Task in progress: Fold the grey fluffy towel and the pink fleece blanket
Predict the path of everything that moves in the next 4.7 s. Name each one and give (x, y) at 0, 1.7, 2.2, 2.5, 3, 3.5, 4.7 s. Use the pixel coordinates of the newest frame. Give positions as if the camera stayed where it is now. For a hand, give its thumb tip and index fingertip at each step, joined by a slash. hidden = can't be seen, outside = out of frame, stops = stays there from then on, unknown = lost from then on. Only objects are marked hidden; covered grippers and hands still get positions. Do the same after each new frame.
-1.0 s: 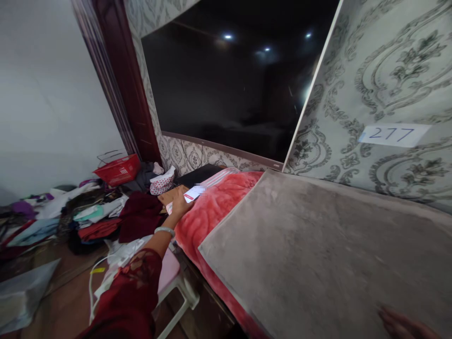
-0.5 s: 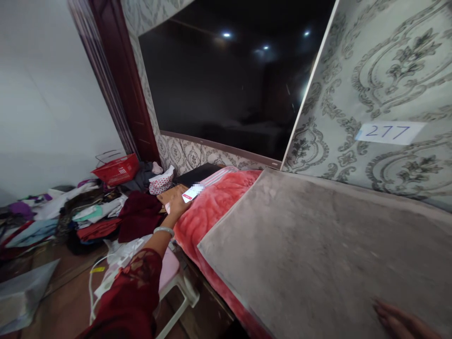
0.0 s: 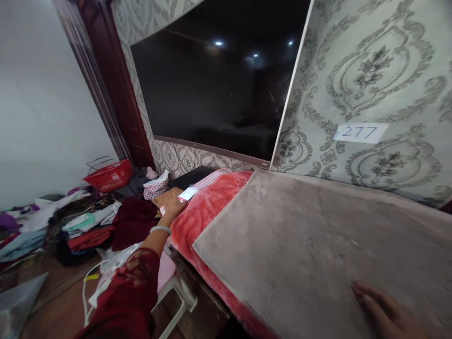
grey fluffy towel: (311, 243) (311, 243) (315, 247) (321, 244) (327, 244) (321, 236) (319, 246)
right hand: (363, 290)/(353, 289) outside outside outside outside outside outside

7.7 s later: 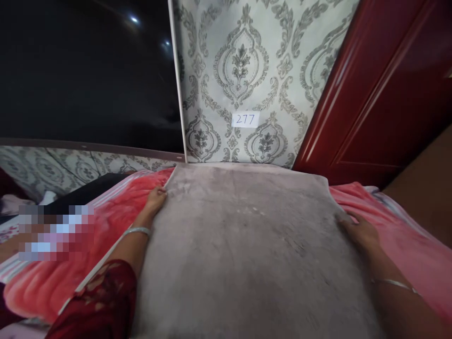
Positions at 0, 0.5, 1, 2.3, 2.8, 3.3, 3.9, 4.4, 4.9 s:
grey fluffy towel: (247, 240) (251, 237) (250, 237) (228, 236) (228, 231) (226, 232) (231, 234) (237, 236) (242, 243)
left hand: (168, 193)/(165, 192) (165, 191)/(162, 190) (163, 194)/(166, 188) (160, 189)/(160, 189) (157, 187)/(157, 191) unknown

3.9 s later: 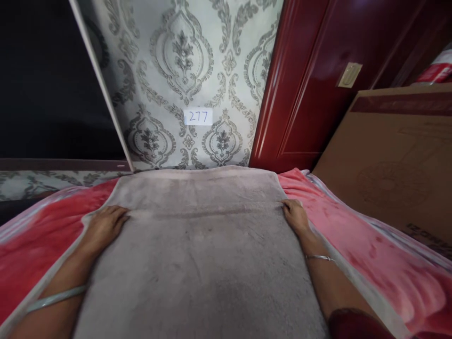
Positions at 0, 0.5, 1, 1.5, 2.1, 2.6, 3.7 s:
grey fluffy towel: (200, 243) (203, 248) (209, 258) (208, 260) (204, 257) (204, 263) (197, 278)
left hand: (126, 215)/(127, 213) (109, 216)/(115, 215) (101, 226)/(110, 221) (111, 241)/(120, 234) (106, 232)/(117, 226) (73, 239)/(95, 225) outside
right hand: (283, 206)/(277, 203) (293, 204)/(286, 201) (298, 209)/(291, 205) (283, 220)/(275, 215) (277, 213)/(269, 211) (294, 213)/(284, 210) (432, 126)/(406, 128)

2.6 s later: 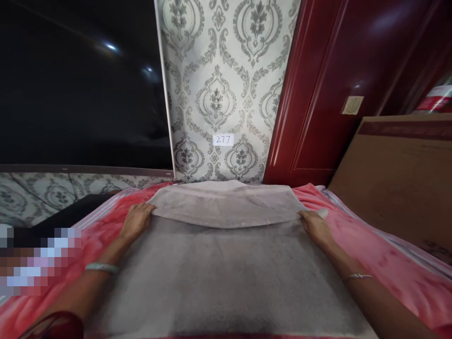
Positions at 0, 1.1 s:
grey fluffy towel: (226, 247) (229, 231)
left hand: (146, 216)/(155, 210) (111, 135)/(106, 139)
right hand: (303, 218)/(294, 215) (377, 151)/(369, 152)

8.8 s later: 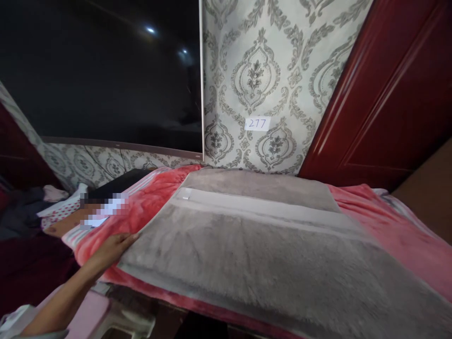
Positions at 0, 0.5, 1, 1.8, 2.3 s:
grey fluffy towel: hidden (254, 233) (256, 222) stops

